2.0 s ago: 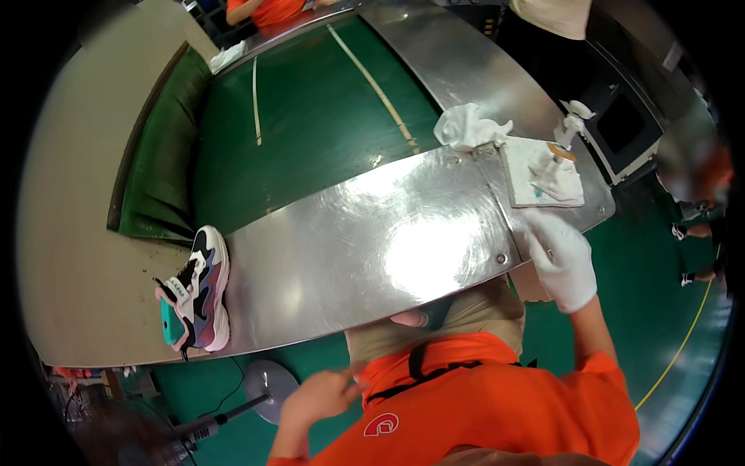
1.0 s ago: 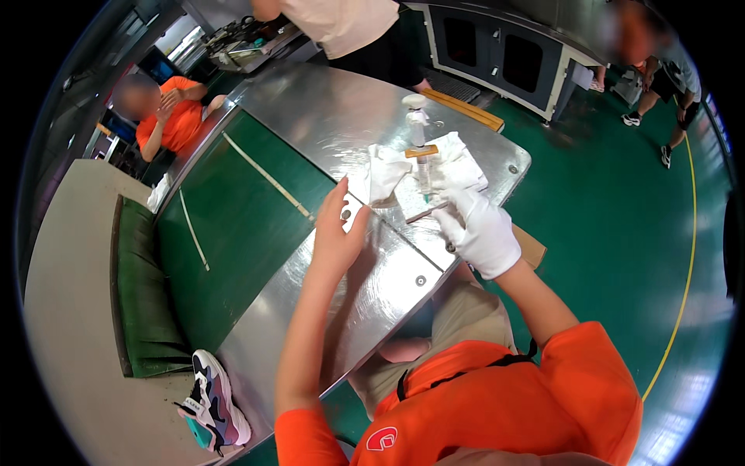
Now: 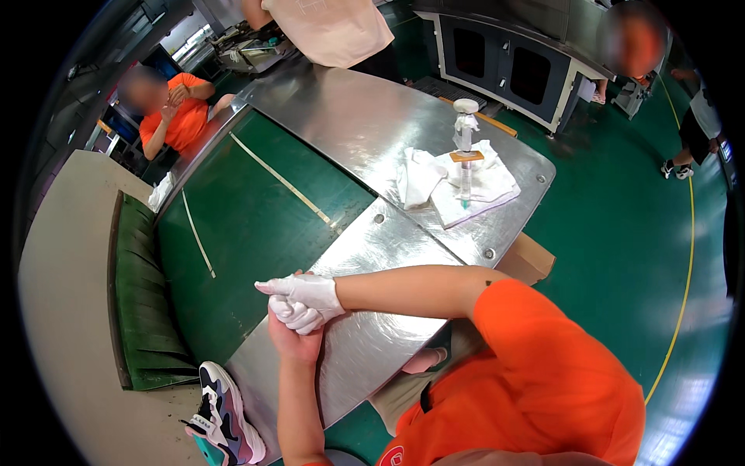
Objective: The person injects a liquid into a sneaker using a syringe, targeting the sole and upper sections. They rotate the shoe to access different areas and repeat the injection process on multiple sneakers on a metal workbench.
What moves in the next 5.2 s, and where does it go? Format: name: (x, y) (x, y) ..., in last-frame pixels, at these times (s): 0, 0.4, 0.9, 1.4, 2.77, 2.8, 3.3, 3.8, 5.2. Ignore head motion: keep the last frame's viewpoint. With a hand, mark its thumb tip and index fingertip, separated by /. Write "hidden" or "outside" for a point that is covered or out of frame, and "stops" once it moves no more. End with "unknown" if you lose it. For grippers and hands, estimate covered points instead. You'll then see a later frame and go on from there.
left hand: (270, 292)/(295, 277) (273, 297)/(295, 278) (286, 287)/(313, 271) (294, 277)/(318, 266) (293, 287)/(314, 276) (293, 288)/(313, 276) (294, 286)/(315, 274) stops
right hand: (260, 279)/(294, 307) (259, 291)/(291, 318) (269, 285)/(302, 307) (275, 291)/(303, 318) stops

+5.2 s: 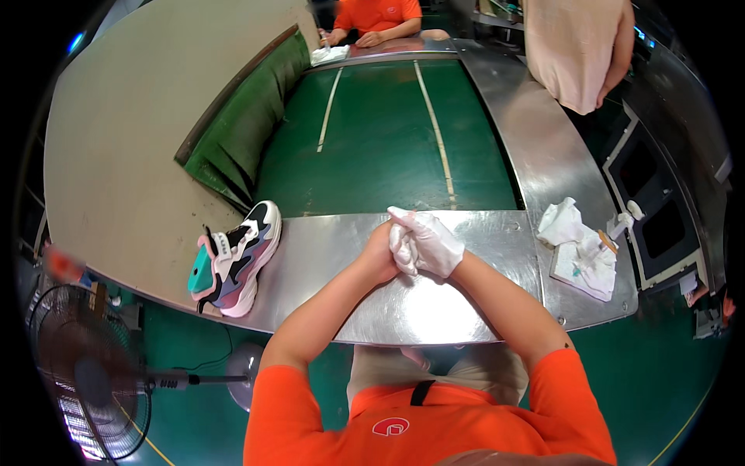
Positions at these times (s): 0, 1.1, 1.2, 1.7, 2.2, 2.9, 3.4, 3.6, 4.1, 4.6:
pink, black and white sneaker: (236, 262) (236, 262) (236, 262) (236, 262) (236, 262) (236, 262) (236, 262) (236, 262) (247, 261) (403, 315)
left hand: (404, 212)/(428, 220) (410, 213)/(427, 226) (412, 214)/(428, 226) (405, 213)/(429, 219) (405, 215)/(429, 221) (406, 213)/(430, 220) (412, 212)/(431, 220) (393, 213)/(392, 200) (243, 257)/(228, 234) (384, 357)/(400, 365)
right hand: (395, 205)/(400, 246) (402, 206)/(407, 244) (403, 206)/(407, 246) (398, 208)/(400, 246) (399, 207)/(400, 246) (400, 208)/(403, 247) (405, 206)/(409, 245) (400, 212)/(403, 249) (399, 209)/(394, 238) (404, 203)/(397, 224)

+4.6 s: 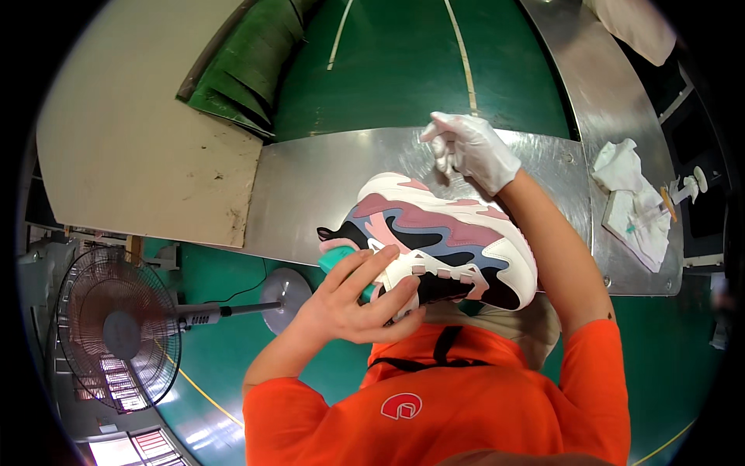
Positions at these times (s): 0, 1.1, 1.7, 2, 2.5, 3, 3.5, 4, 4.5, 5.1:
pink, black and white sneaker: (428, 247) (436, 237) (437, 237) (436, 237) (441, 240) (282, 188) (248, 203) stops
syringe with green tip and orange grip: (668, 202) (668, 202) (668, 202) (668, 202) (668, 202) (650, 185) (650, 205) (613, 247) (571, 216) (661, 160)
left hand: (404, 295)/(419, 307) (415, 286)/(429, 297) (414, 282)/(434, 294) (414, 280)/(431, 289) (407, 283)/(429, 295) (264, 204)/(251, 176) (599, 232)/(605, 199) (612, 189)/(608, 222) (550, 142)/(569, 163) (577, 306)/(570, 267)
right hand: (437, 115)/(429, 138) (532, 223)/(510, 199) (519, 228)/(497, 202) (528, 229)/(496, 204) (651, 263)/(659, 245) (645, 189)/(646, 188) (641, 209)/(644, 199) (603, 244)/(609, 222) (531, 330)/(565, 179) (575, 170)/(676, 142)

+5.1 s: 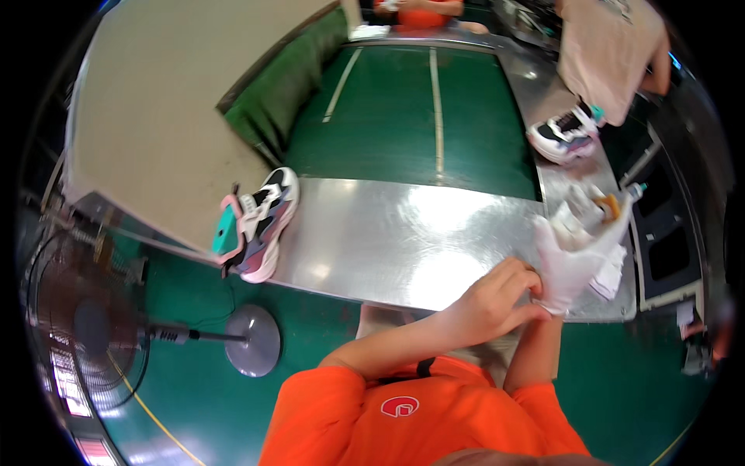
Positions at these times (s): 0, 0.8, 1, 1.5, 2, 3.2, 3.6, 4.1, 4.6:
pink, black and white sneaker: (565, 136) (565, 136) (565, 136) (565, 136) (580, 138) (472, 229) (456, 244) (449, 261) (426, 260)
syringe with green tip and orange grip: (607, 209) (580, 225) (581, 228) (541, 246) (577, 284) (580, 280) (575, 274) (578, 284) (516, 243)
left hand: (543, 320)/(536, 289) (534, 301)/(542, 309) (524, 320)/(526, 324) (542, 214)/(551, 238) (572, 152)/(558, 115) (477, 265)/(491, 221) (452, 264)/(458, 229) (431, 304)/(447, 299) (429, 315)/(446, 317)
right hand: (540, 219)/(618, 194) (532, 260)/(573, 207) (535, 261)/(572, 206) (511, 322)/(550, 227) (527, 313)/(577, 276) (537, 307)/(579, 276) (543, 306)/(578, 267) (565, 319)/(578, 279) (564, 237)/(497, 240)

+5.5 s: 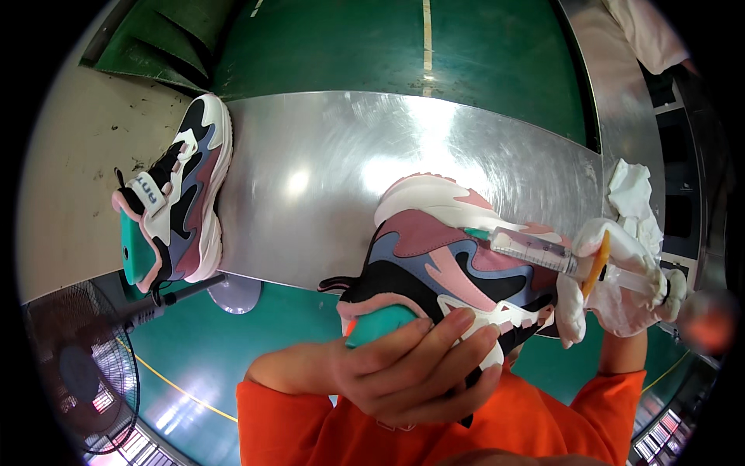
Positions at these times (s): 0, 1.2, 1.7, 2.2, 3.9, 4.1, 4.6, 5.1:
pink, black and white sneaker: (448, 262) (483, 263) (500, 270) (537, 276) (600, 309) (595, 319) (579, 328) (585, 334)
syringe with green tip and orange grip: (594, 264) (609, 280) (622, 284) (633, 288) (630, 320) (622, 325) (626, 349) (616, 353)
left hand: (459, 356)/(487, 367) (451, 376)/(479, 380) (461, 364)/(479, 371) (468, 366)/(472, 368) (446, 356)/(470, 362) (453, 362)/(474, 369) (455, 358)/(469, 369) (461, 356)/(481, 365)
right hand: (657, 329)/(529, 255) (682, 315)/(565, 261) (687, 314)/(584, 268) (674, 292)/(604, 264) (666, 332)/(631, 288) (654, 350)/(627, 302) (638, 390)/(622, 334) (630, 416)/(614, 337)

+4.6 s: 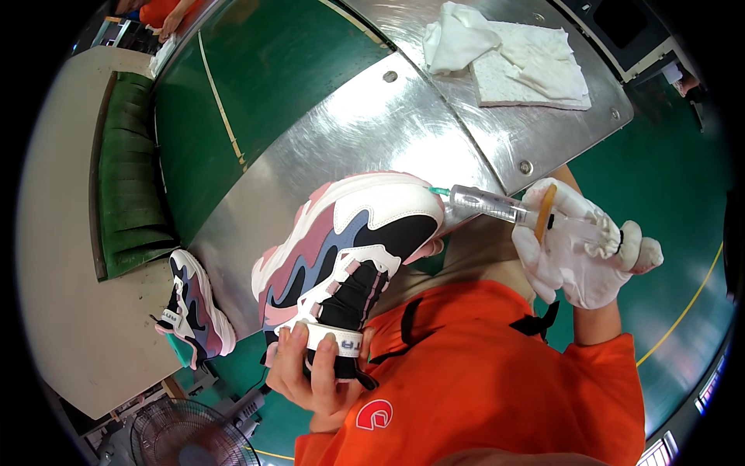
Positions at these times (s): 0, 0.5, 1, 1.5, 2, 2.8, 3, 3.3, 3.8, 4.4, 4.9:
pink, black and white sneaker: (346, 259) (343, 256) (338, 252) (325, 236) (325, 212) (298, 198) (296, 197) (325, 209) (342, 253) stops
syringe with green tip and orange grip: (544, 217) (545, 229) (513, 263) (498, 267) (497, 260) (491, 244) (490, 238) (530, 190) (503, 164) (515, 73) (523, 86)
left hand: (366, 330)/(327, 336) (368, 326)/(332, 330) (365, 319)/(320, 317) (333, 298)/(280, 276) (292, 257)/(247, 222) (244, 191)/(231, 172) (242, 188)/(231, 169) (297, 249)/(250, 220) (354, 329)/(309, 327) (360, 327)/(323, 332) (359, 322)/(322, 325)
right hand: (638, 262)/(520, 201) (658, 313)/(532, 208) (555, 397)/(494, 250) (513, 403)/(511, 325) (502, 366)/(511, 334) (503, 365)/(511, 333) (510, 357)/(514, 316) (532, 243)/(520, 171) (456, 287)/(500, 138) (457, 152)/(494, 60) (475, 148)/(491, 69)

